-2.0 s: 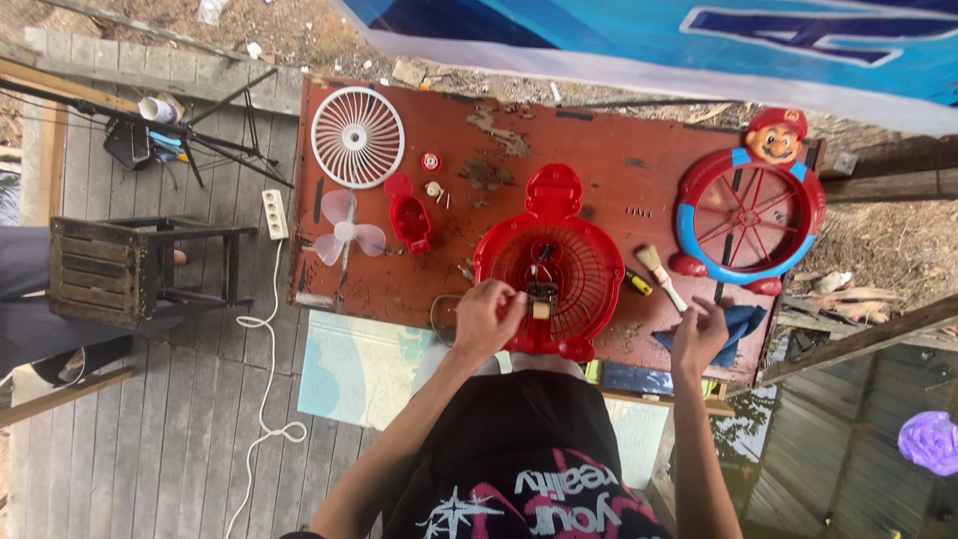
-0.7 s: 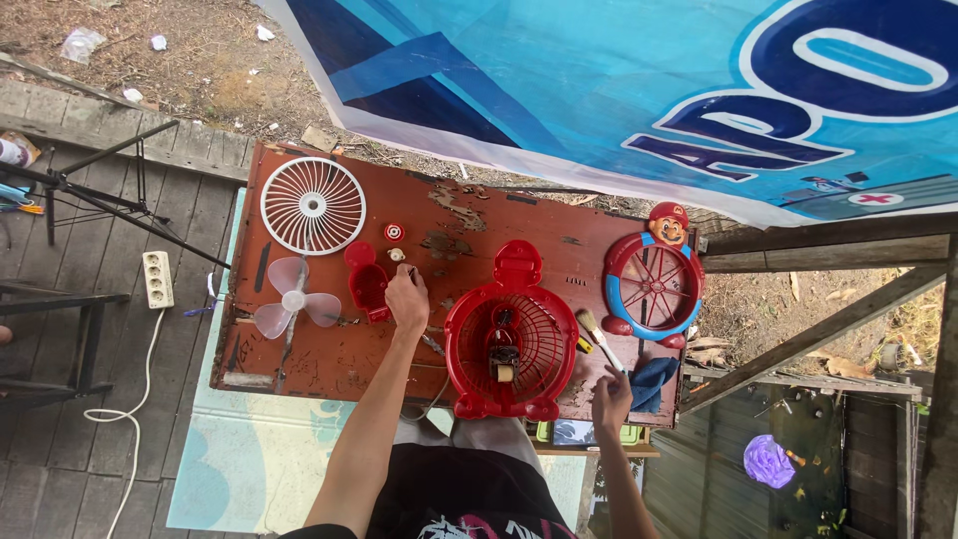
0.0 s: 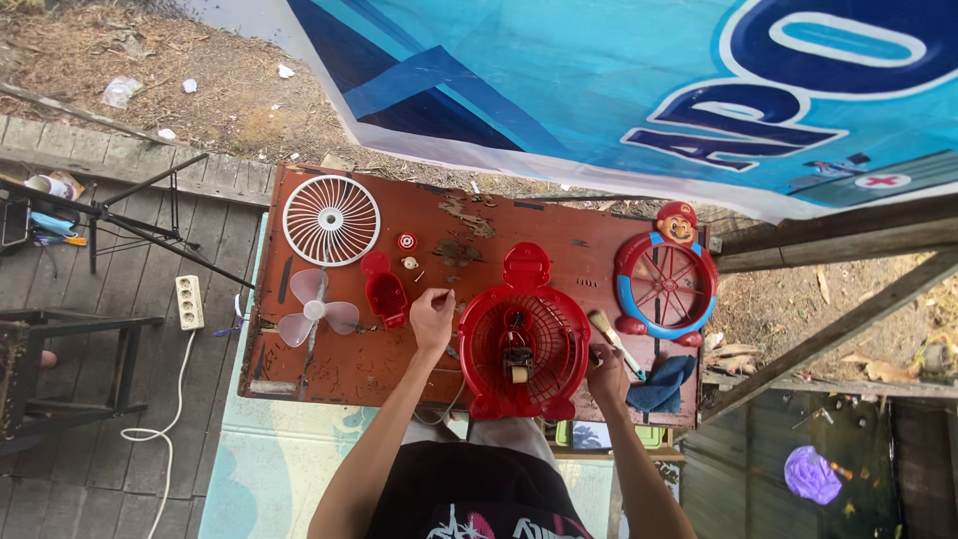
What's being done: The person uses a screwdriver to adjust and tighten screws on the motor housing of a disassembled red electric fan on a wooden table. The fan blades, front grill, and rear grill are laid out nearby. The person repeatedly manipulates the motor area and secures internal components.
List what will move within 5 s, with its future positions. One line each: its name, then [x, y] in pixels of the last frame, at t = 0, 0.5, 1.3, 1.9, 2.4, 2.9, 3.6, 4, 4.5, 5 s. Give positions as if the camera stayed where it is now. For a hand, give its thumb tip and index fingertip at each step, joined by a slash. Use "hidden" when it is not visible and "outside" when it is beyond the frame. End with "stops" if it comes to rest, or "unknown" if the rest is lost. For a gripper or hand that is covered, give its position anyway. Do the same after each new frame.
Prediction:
black and yellow screwdriver: [594, 358] [668, 363] [673, 320] [675, 316] [672, 311] [667, 307] [657, 336] [629, 355] [591, 350] [582, 353]
red fan housing with motor: [522, 346] [522, 346] [522, 346] [522, 346] [522, 346] [522, 346] [522, 346] [522, 346] [524, 316] [524, 321]
small metal screw: [448, 295] [459, 313] [543, 294] [542, 293] [540, 294] [537, 298] [551, 349] hidden hidden hidden
left hand: [452, 294]/[449, 293] [456, 317]/[459, 311] [529, 291]/[536, 294] [529, 290]/[537, 295] [529, 289]/[536, 297] [527, 292]/[533, 299] [549, 351]/[553, 343] [546, 377]/[559, 355] [539, 341]/[550, 306] [535, 343]/[541, 298]
right hand: [582, 356]/[591, 345] [683, 365]/[681, 362] [741, 336]/[729, 321] [746, 330]/[735, 314] [743, 320]/[735, 305] [740, 313]/[729, 301] [702, 317]/[703, 316] [649, 343]/[661, 339] [581, 352]/[603, 341] [575, 354]/[595, 343]

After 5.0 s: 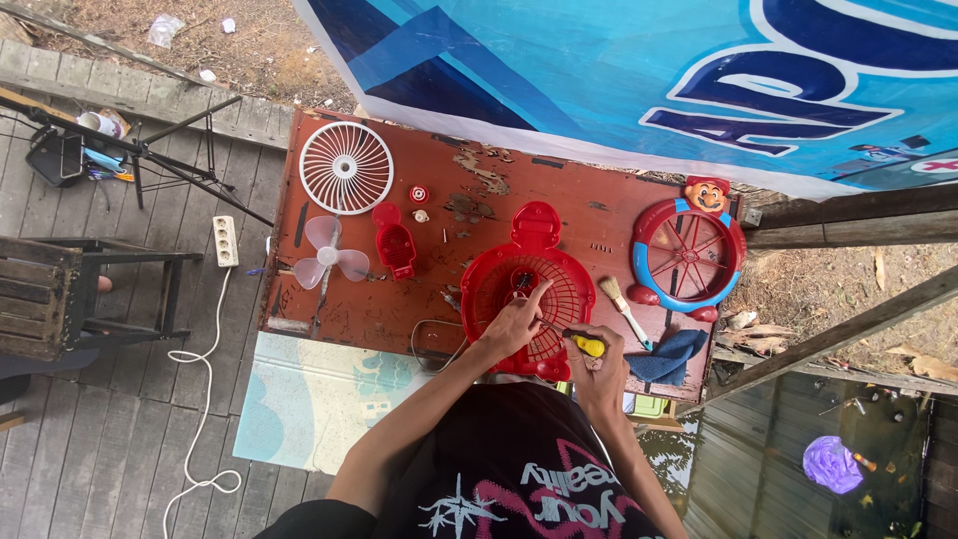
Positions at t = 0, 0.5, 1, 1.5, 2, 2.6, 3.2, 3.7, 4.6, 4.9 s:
black and yellow screwdriver: [578, 340] [569, 337] [560, 324] [572, 322] [576, 323] [577, 320] [574, 324] [577, 319] [571, 322] [476, 324]
red fan housing with motor: [528, 301] [528, 302] [531, 302] [534, 302] [535, 301] [535, 300] [537, 300] [537, 300] [534, 301] [443, 306]
left hand: [538, 325]/[548, 280] [535, 327]/[543, 284] [535, 349]/[529, 310] [526, 345]/[533, 310] [526, 343]/[532, 308] [527, 343]/[532, 305] [529, 342]/[534, 305] [528, 341]/[533, 303] [531, 336]/[537, 304] [441, 343]/[446, 308]
right hand: [570, 341]/[593, 331] [558, 340]/[580, 325] [547, 318]/[561, 317] [563, 321]/[583, 314] [572, 327]/[589, 321] [573, 331]/[588, 304] [574, 338]/[583, 310] [576, 328]/[589, 318] [564, 330]/[587, 291] [468, 336]/[488, 305]

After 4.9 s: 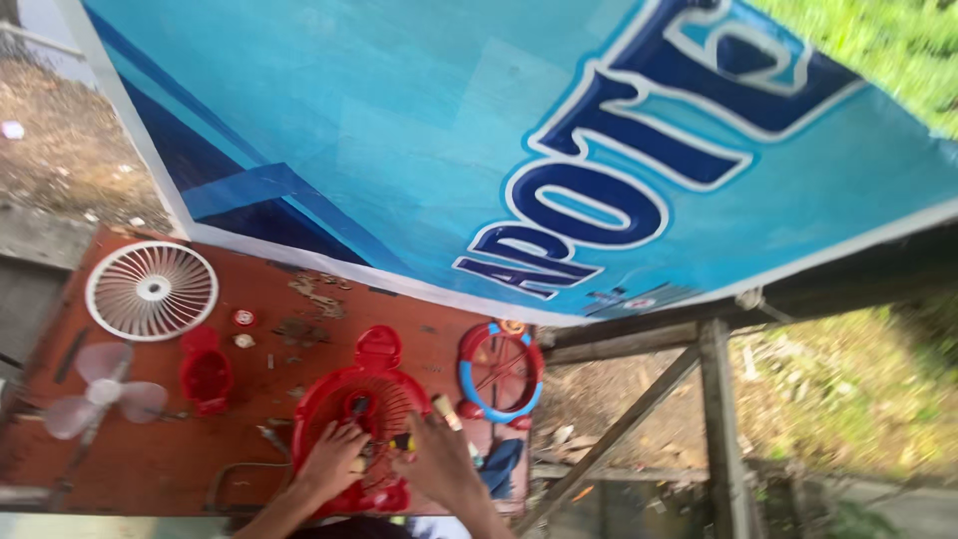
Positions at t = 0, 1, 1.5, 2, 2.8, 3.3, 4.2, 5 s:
black and yellow screwdriver: [400, 442] [536, 441] [516, 432] [495, 423] [496, 428] [498, 427] [489, 426] [491, 422]
red fan housing with motor: [364, 430] [521, 434] [526, 461] [453, 408] stops
left hand: [360, 472]/[366, 433] [543, 476]/[532, 439] [554, 495]/[539, 460] [454, 454]/[456, 415] stops
right hand: [392, 455]/[411, 421] [532, 446]/[539, 433] [555, 483]/[534, 436] [499, 433]/[505, 409] [489, 432]/[506, 417] [496, 437]/[508, 418] [498, 438]/[500, 415] [500, 438]/[508, 422]

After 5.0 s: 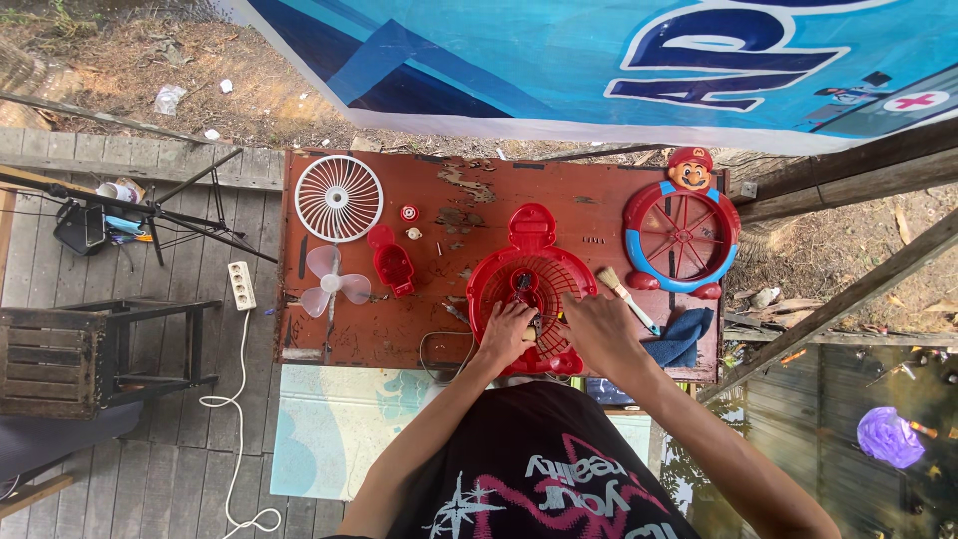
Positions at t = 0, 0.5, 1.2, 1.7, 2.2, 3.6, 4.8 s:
right hand: [570, 331]/[579, 316] [545, 329]/[568, 319] [563, 332]/[571, 303] [555, 328]/[588, 326] [559, 319]/[593, 332] [597, 335]/[579, 302] [583, 348]/[564, 320]

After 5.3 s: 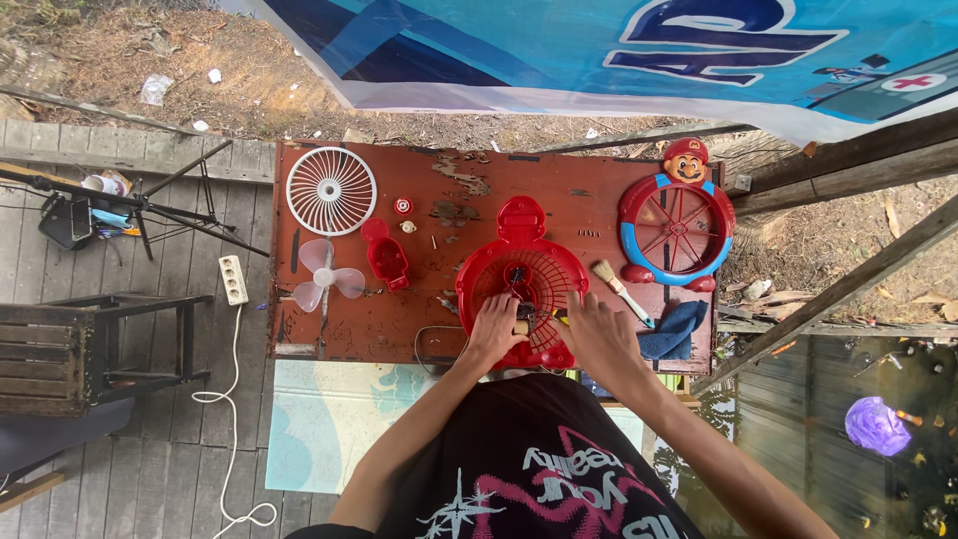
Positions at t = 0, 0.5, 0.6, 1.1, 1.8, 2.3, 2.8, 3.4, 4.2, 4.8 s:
black and yellow screwdriver: [560, 316] [556, 308] [557, 308] [555, 309] [585, 316] [491, 297] [447, 274] [488, 295] [438, 349] [440, 344]
small metal screw: [434, 241] [434, 241] [434, 241] [434, 241] [434, 241] [434, 241] [430, 242] [448, 271] hidden hidden
left hand: [526, 341]/[513, 300] [517, 338]/[511, 302] [517, 339]/[511, 304] [520, 338]/[512, 302] [440, 287]/[437, 283] [441, 279]/[436, 272] [446, 294]/[439, 282] [454, 289]/[429, 269] [452, 320]/[434, 297] [449, 324]/[438, 300]
right hand: [556, 323]/[579, 300] [547, 312]/[571, 309] [549, 312]/[572, 307] [550, 316]/[571, 303] [588, 318]/[605, 317] [503, 317]/[504, 297] [454, 288]/[457, 271] [502, 309]/[505, 290] [438, 361]/[434, 339] [442, 354]/[442, 333]

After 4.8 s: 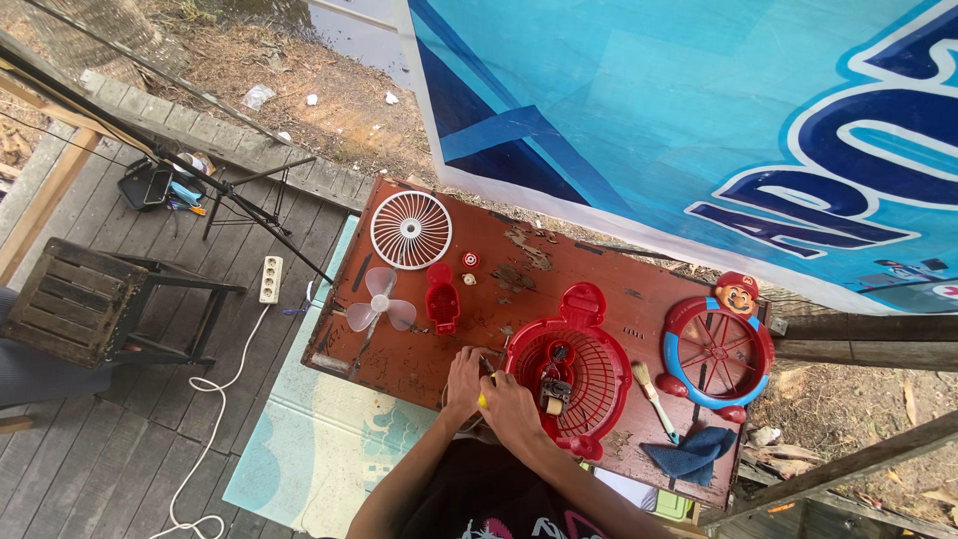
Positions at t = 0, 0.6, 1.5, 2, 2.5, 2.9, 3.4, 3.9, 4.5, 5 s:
black and yellow screwdriver: [484, 394] [497, 387] [552, 383] [499, 398] [498, 395] [503, 401] [559, 392] [639, 406] stops
small metal screw: hidden hidden hidden hidden hidden hidden [493, 351] [560, 371] hidden hidden
left hand: [488, 377]/[484, 351] [490, 372]/[477, 341] [482, 329]/[493, 328] [478, 359]/[477, 345] [477, 364]/[476, 350] [489, 360]/[486, 337] [485, 353]/[488, 345] [553, 380]/[556, 364] [558, 384]/[566, 359] [556, 382]/[566, 357]
right hand: [482, 404]/[488, 383] [491, 393]/[494, 377] [552, 400]/[554, 383] [494, 406]/[500, 392] [494, 400]/[498, 385] [498, 407]/[501, 393] [568, 411]/[569, 394] [667, 408]/[658, 412] [655, 408]/[648, 412] [653, 405]/[648, 409]

